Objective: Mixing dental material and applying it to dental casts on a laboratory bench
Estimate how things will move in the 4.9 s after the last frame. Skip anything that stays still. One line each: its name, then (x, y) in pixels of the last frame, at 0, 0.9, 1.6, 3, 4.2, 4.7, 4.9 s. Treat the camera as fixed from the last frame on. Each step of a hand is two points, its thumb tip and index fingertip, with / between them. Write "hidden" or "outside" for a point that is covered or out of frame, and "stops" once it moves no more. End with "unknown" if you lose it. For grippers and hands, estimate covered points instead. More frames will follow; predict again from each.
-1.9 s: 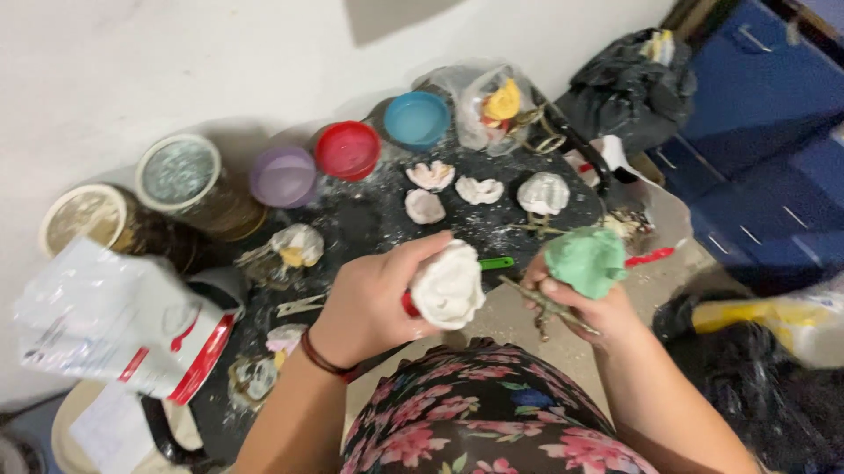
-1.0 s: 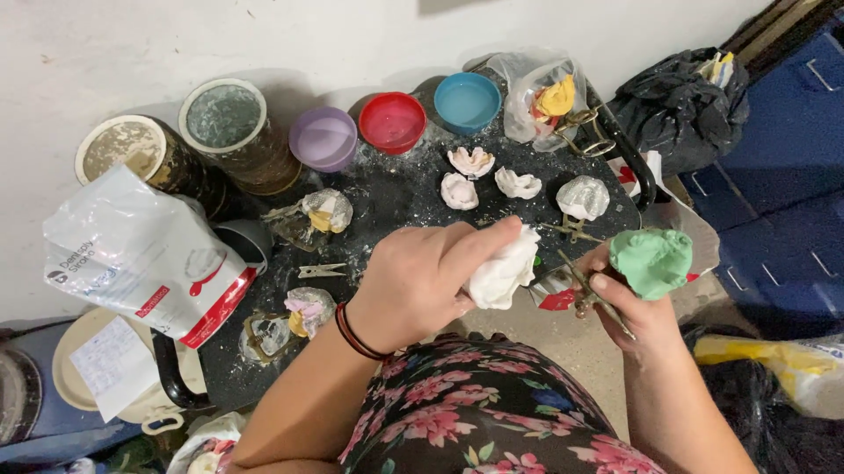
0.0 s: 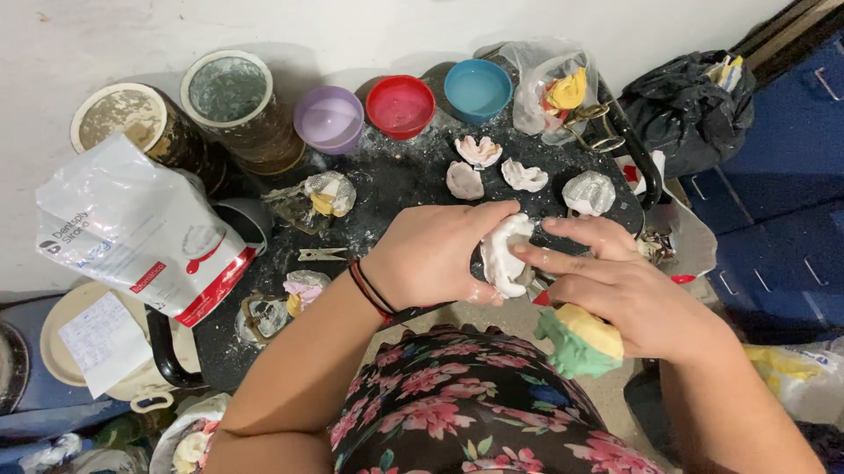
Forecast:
white full-palate dental impression tray: (506, 254) (384, 325) (293, 381) (259, 358) (272, 339) (318, 247) (324, 193)
green full-palate dental cast on metal articulator: (580, 341) (570, 209) (399, 185) stops
left hand: (495, 303)/(514, 205) (409, 361)/(371, 294) (327, 392)/(262, 363) (296, 370)/(231, 339) (306, 348)/(243, 325) (349, 272)/(288, 219) (352, 224)/(297, 167)
right hand: (558, 329)/(553, 304) (542, 221)/(546, 215) (401, 206)/(406, 179) (334, 293)/(266, 287) (341, 199)/(317, 169) (405, 213)/(405, 166) (389, 216)/(398, 171)

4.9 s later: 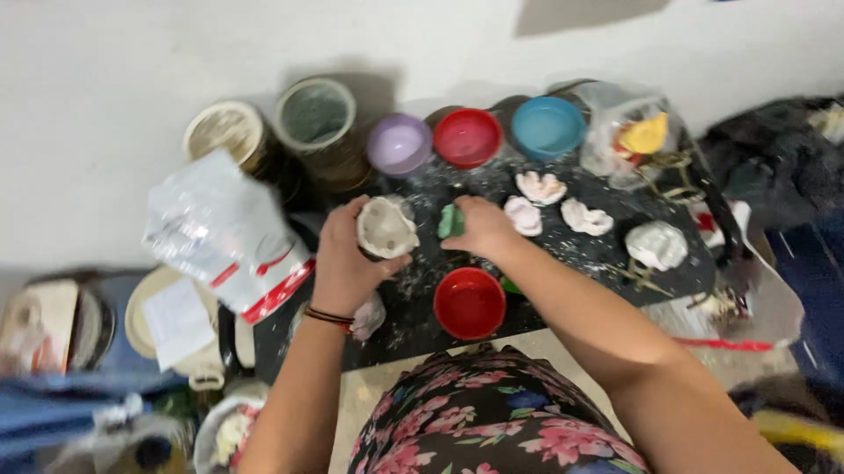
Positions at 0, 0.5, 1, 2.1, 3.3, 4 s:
white full-palate dental impression tray: (386, 226) (466, 194) (480, 200) (473, 197) stops
green full-palate dental cast on metal articulator: (452, 221) (571, 235) (565, 261) stops
yellow and green horseshoe dental cast on metal articulator: (380, 224) (380, 224) (380, 224) (380, 224) (386, 226) (451, 266)
white horseshoe dental impression tray: (392, 214) (392, 214) (392, 214) (392, 214) (401, 220) (475, 261)
left hand: (408, 258)/(365, 199) (478, 226)/(448, 173) (485, 224)/(465, 178) (307, 274)/(289, 300) (375, 241)/(373, 217) (456, 302)/(446, 286)
right hand: (443, 246)/(456, 203) (543, 261)/(567, 220) (546, 276)/(578, 249) (563, 268)/(570, 286) (594, 325)/(599, 308) (519, 284)/(491, 268)

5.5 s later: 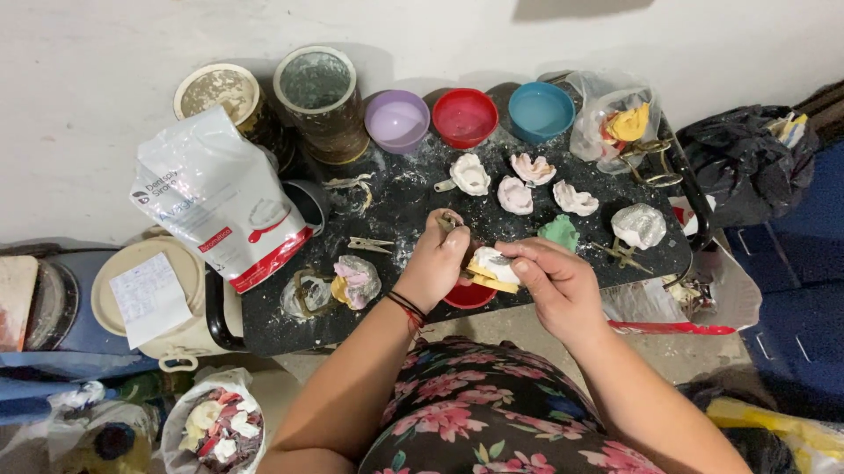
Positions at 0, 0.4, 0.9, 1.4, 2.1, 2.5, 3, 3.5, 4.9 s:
yellow and green horseshoe dental cast on metal articulator: (489, 278) (490, 277) (482, 278) (496, 314) (490, 289) (491, 287) (494, 291) (500, 289) (426, 239)
white horseshoe dental impression tray: (494, 262) (497, 263) (500, 264) (520, 309) (501, 274) (507, 274) (508, 279) (517, 278) (598, 240)
left hand: (464, 225)/(460, 222) (465, 228)/(462, 225) (461, 217)/(462, 209) (491, 248)/(493, 246) (464, 231)/(470, 232) (477, 231)/(477, 234) (479, 233)/(473, 230) (487, 242)/(474, 235) (406, 256)/(383, 225)
right hand: (515, 262)/(503, 252) (518, 259)/(506, 250) (519, 272)/(504, 243) (562, 243)/(542, 233) (516, 294)/(508, 264) (511, 298)/(512, 264) (530, 285)/(515, 262) (533, 281)/(525, 267) (640, 226)/(620, 211)

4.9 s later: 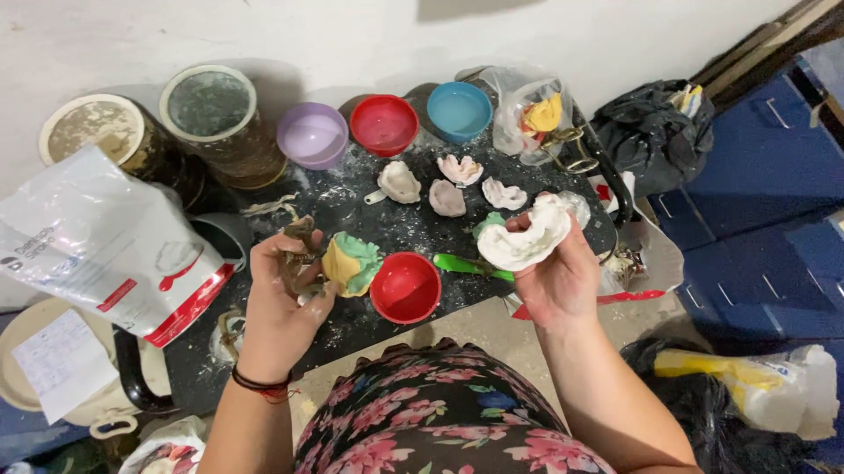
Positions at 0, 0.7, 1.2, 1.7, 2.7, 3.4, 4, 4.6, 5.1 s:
green full-palate dental cast on metal articulator: (491, 224) (491, 224) (491, 224) (491, 224) (492, 236) (544, 235) (730, 383) outside outside
yellow and green horseshoe dental cast on metal articulator: (350, 263) (285, 284) (276, 283) (323, 283) (628, 319) (642, 359) outside outside outside
white horseshoe dental impression tray: (525, 238) (503, 213) (394, 234) (384, 220) stops
left hand: (333, 283)/(302, 255) (263, 320)/(229, 303) (255, 314)/(223, 294) (294, 304)/(272, 271) (496, 261)/(483, 212) (561, 265)/(533, 208) (739, 448)/(747, 355) outside outside
right hand: (562, 219)/(542, 207) (545, 192)/(523, 174) (400, 224)/(414, 205) (416, 218)/(412, 206) (622, 307)/(626, 293) (672, 300)/(647, 315) (736, 425)/(682, 416) outside outside

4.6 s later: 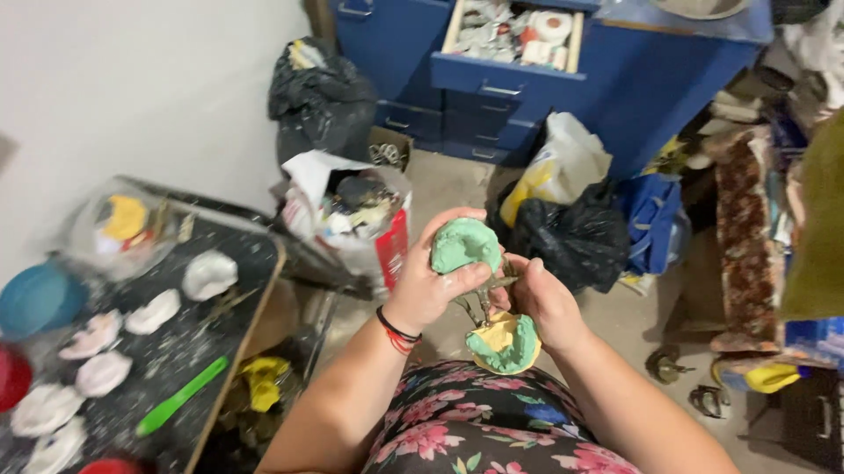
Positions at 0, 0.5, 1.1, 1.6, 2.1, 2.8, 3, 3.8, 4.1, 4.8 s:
green full-palate dental cast on metal articulator: (464, 249) (536, 159) (459, 52) outside outside outside outside outside hidden hidden
yellow and green horseshoe dental cast on metal articulator: (502, 342) (571, 247) (486, 126) (481, 43) outside outside outside outside hidden hidden
blue cabinet drawer: (509, 59) (509, 59) (509, 59) (509, 59) (509, 59) (509, 59) (509, 59) (517, 38) (485, 36) hidden
left hand: (495, 275)/(479, 213) (552, 172)/(527, 135) (474, 78)/(476, 36) (475, 11)/outside outside (359, 154)/(382, 156) (383, 143)/(387, 151) unknown
right hand: (534, 263)/(492, 270) (576, 173)/(536, 201) (481, 71)/(467, 93) outside/(463, 27) outside outside outside (499, 76)/(487, 68) (499, 47)/(495, 29) (428, 316)/(391, 370)

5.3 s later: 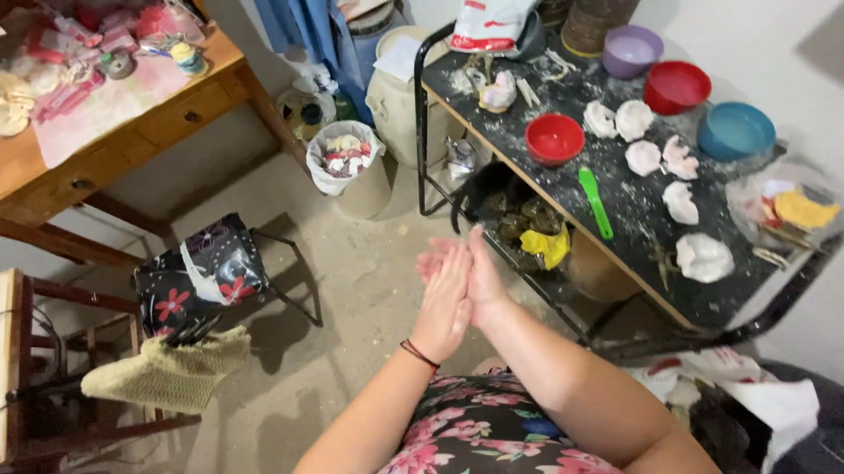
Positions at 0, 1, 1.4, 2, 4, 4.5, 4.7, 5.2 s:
red mixing bowl: (554, 138) (554, 138) (560, 144) (555, 135) outside outside hidden hidden
left hand: (475, 290)/(475, 252) (550, 147)/(565, 130) (542, 176)/(589, 112) (550, 125)/(570, 103) unknown
right hand: (482, 228)/(437, 241) (725, 240)/(754, 256) (690, 254)/(744, 289) (558, 150)/(585, 151) outside outside outside (664, 304)/(669, 312)

